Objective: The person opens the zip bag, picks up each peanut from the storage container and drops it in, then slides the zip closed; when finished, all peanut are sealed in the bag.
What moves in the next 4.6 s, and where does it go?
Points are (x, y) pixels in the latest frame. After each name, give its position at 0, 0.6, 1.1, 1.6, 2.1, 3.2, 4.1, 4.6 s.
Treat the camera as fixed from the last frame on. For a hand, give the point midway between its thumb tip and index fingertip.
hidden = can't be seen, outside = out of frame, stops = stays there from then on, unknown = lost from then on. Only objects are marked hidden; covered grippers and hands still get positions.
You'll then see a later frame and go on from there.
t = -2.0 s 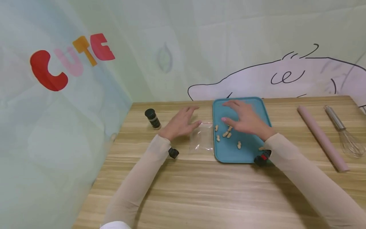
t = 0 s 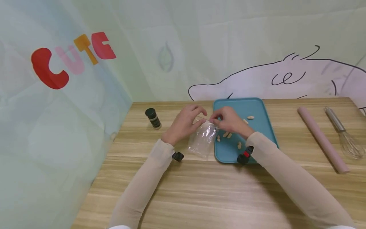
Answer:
clear zip bag: (203, 138) (206, 137) (207, 140) (215, 127) (212, 117) (215, 121) (209, 121) (209, 120)
left hand: (199, 118) (204, 118) (207, 120) (204, 112) (207, 121) (203, 125) (210, 119) (207, 119)
right hand: (203, 122) (208, 123) (210, 127) (212, 126) (211, 124) (217, 117) (221, 114) (242, 116)

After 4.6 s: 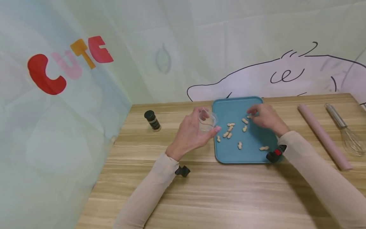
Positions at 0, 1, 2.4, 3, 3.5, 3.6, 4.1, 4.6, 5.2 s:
peanut in shell: (250, 116) (227, 113) hidden hidden hidden hidden hidden hidden hidden
peanut in shell: (245, 121) hidden (244, 120) (244, 117) (223, 114) (218, 118) hidden hidden hidden
left hand: (206, 120) (209, 124) stops
right hand: (242, 115) (220, 114) (235, 118) (235, 116) (216, 114) (213, 118) (217, 116) (233, 123) (235, 128)

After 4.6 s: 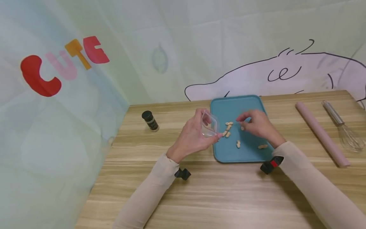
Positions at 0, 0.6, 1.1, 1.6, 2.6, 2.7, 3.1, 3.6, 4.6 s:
peanut in shell: (242, 127) (243, 128) (241, 124) (228, 121) (215, 126) (212, 129) hidden hidden hidden
peanut in shell: (238, 144) (238, 144) (238, 144) (238, 144) (238, 144) (238, 144) (238, 144) (238, 144) (238, 131)
right hand: (231, 122) (233, 127) (232, 123) (222, 120) (211, 125) (212, 125) (220, 123) (228, 137) (229, 130)

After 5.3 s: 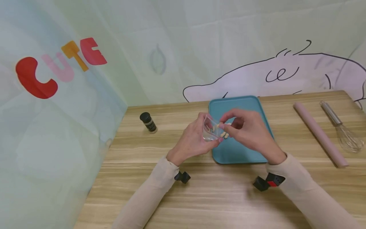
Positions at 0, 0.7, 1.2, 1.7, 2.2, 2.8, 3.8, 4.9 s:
peanut in shell: (261, 148) (261, 148) (261, 148) (261, 148) (261, 148) (259, 147) (228, 127) hidden
right hand: (214, 125) (213, 128) (213, 128) (227, 132) (248, 146) (247, 145) (222, 126) (216, 127)

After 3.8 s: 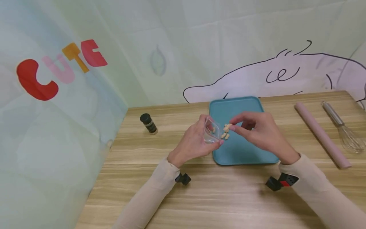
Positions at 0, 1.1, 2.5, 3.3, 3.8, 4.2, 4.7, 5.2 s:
peanut in shell: hidden hidden (227, 124) (221, 114) (214, 124) (211, 129) hidden hidden
right hand: (222, 127) (216, 128) (222, 124) (216, 114) (210, 124) (211, 125) (217, 121) (222, 126)

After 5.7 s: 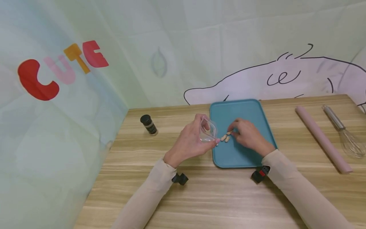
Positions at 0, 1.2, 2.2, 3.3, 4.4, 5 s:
peanut in shell: (229, 133) (215, 127) hidden hidden hidden hidden
peanut in shell: (224, 137) (224, 137) (224, 137) (223, 138) (222, 119) (214, 126)
right hand: (223, 132) (208, 127) (210, 126) (215, 137) (215, 119) (207, 126)

